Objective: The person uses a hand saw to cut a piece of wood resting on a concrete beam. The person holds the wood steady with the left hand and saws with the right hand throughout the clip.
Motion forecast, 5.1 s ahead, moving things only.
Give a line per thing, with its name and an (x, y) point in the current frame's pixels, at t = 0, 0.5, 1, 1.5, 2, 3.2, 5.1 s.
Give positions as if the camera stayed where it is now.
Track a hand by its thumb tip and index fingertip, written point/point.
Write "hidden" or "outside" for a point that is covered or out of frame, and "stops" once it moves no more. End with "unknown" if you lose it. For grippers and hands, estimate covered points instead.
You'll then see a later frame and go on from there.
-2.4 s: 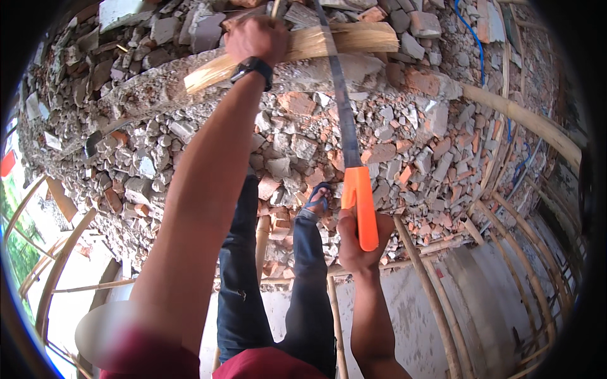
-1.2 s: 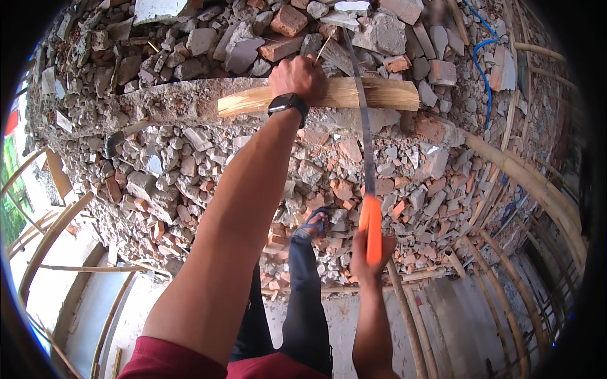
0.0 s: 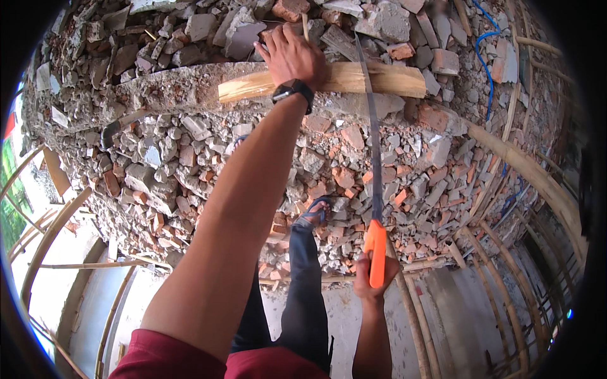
hand saw with orange handle: (377, 180) (380, 125) (375, 116) (381, 181) (380, 141) (383, 138) (373, 113)
left hand: (307, 41)/(287, 25) (312, 43)/(287, 23) (304, 42)/(281, 20) (304, 42)/(278, 17) (308, 41)/(283, 15) (309, 41)/(284, 15) (302, 57)/(281, 29)
right hand: (363, 242)/(359, 247) (367, 196)/(368, 197) (370, 186)/(375, 205) (371, 237)/(372, 222) (370, 215)/(372, 228) (377, 215)/(377, 226) (370, 203)/(372, 218)

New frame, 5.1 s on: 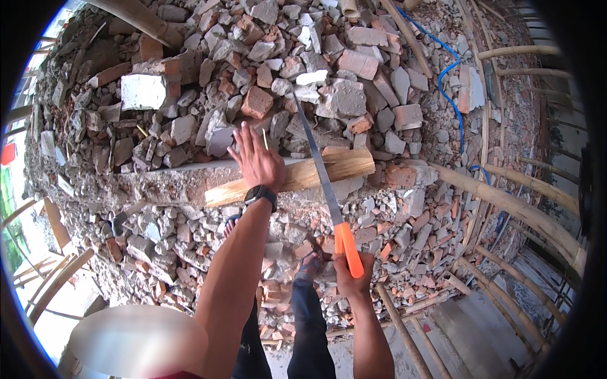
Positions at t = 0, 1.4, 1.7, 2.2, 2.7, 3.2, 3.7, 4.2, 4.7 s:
hand saw with orange handle: (330, 197) (334, 222) (349, 248) (355, 246) (370, 264) (395, 293) (391, 297) (377, 289) (353, 257)
long split piece of wood: (291, 176) (291, 173) (290, 170) (289, 174) (289, 169) (291, 191) (291, 187) (294, 182) (298, 173)
left hand: (267, 152)/(247, 127) (271, 142)/(250, 120) (269, 146)/(244, 126) (270, 148)/(245, 125) (269, 142)/(245, 123) (300, 196)/(297, 180) (300, 197)/(303, 179) (305, 192)/(307, 167) (314, 184)/(316, 158)
right hand: (336, 274)/(339, 285) (332, 289)/(333, 291) (355, 310)/(358, 320) (363, 309)/(370, 317) (381, 326)/(385, 332) (380, 357)/(383, 362) (375, 354)/(376, 360) (359, 355)/(359, 363) (342, 308)/(345, 318)

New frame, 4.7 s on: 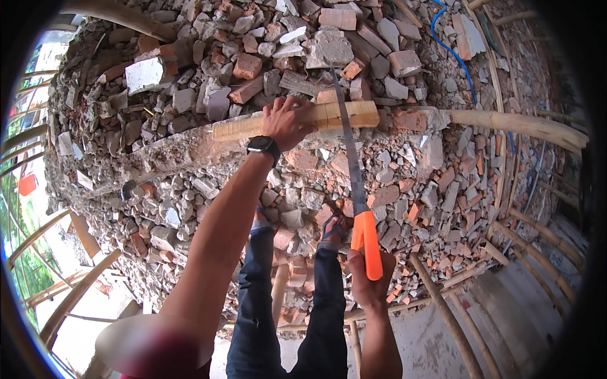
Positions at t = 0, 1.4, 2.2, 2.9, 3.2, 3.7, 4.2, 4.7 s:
hand saw with orange handle: (357, 185) (337, 148) (337, 165) (341, 127) (339, 154) (339, 139) (340, 204) (325, 181)
left hand: (314, 128)/(311, 103) (301, 116)/(293, 107) (301, 115)/(292, 107) (308, 115)/(297, 108) (303, 113)/(295, 107) (304, 116)/(294, 107) (302, 112)/(290, 103) (300, 118)/(292, 111)
right hand: (352, 250)/(357, 265) (329, 213)/(333, 202) (331, 220)/(336, 209) (332, 193)/(336, 199) (331, 213)/(333, 209) (333, 205)/(336, 201) (325, 253)/(332, 250) (313, 254)/(316, 245)

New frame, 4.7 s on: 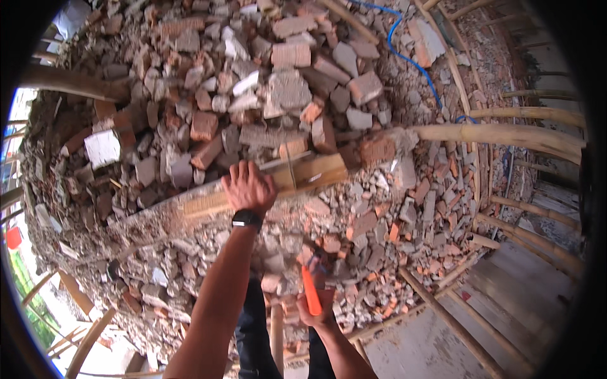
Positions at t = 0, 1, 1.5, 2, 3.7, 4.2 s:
hand saw with orange handle: (301, 232) (303, 209) (314, 249) (307, 226) (305, 205) (303, 208)
right hand: (301, 302)/(302, 294) (307, 270)/(310, 265) (320, 308)/(323, 289) (310, 276)/(313, 268) (308, 265)/(314, 264) (308, 270)/(314, 261)

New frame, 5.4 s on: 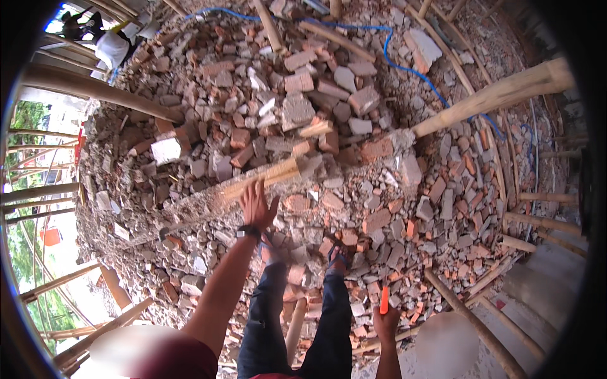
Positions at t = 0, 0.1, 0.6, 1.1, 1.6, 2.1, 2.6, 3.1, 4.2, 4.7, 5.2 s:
hand saw with orange handle: (385, 284) (379, 297) (390, 290) (397, 253) (397, 260) (396, 268) (335, 241) (333, 218) (322, 214) (319, 211) (315, 232)
long split piece of wood: (260, 180) (250, 185) (250, 185) (250, 185) (250, 185) (250, 185) (256, 180) (279, 169) stops
left hand: (277, 199)/(260, 180) (267, 229)/(252, 217) (248, 286)/(246, 285) (249, 273)/(246, 267) (257, 306)/(255, 303) (259, 234)/(256, 227) (266, 187)/(267, 180) (285, 176)/(292, 169) (282, 174)/(288, 173) (282, 153)/(282, 162) (278, 151)/(275, 163)
right hand: (375, 307)/(378, 312) (374, 315)/(380, 319) (379, 294)/(386, 290) (388, 267)/(392, 269) (408, 300)/(412, 303) (389, 291)/(392, 298) (322, 295)/(327, 311) (320, 275)/(330, 291) (323, 263)/(333, 274) (317, 261)/(324, 268) (311, 281)/(313, 275)

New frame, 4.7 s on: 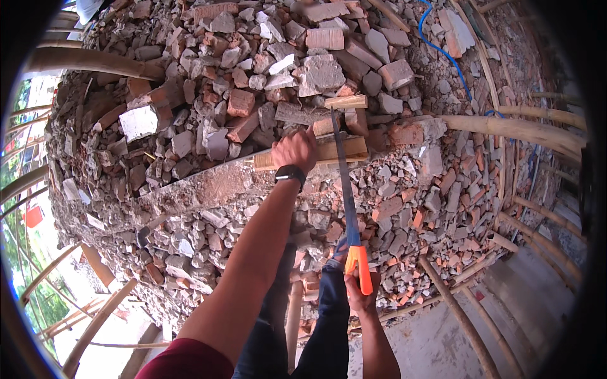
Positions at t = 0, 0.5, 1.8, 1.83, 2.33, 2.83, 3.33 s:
hand saw with orange handle: (350, 213) (339, 233) (345, 233) (349, 233) (350, 220) (348, 199) (345, 181)
right hand: (344, 275)/(351, 282) (333, 292)/(334, 285) (334, 287)/(340, 270) (336, 289)/(342, 272) (346, 279)/(345, 273) (345, 252)/(346, 256) (336, 239)/(344, 248)

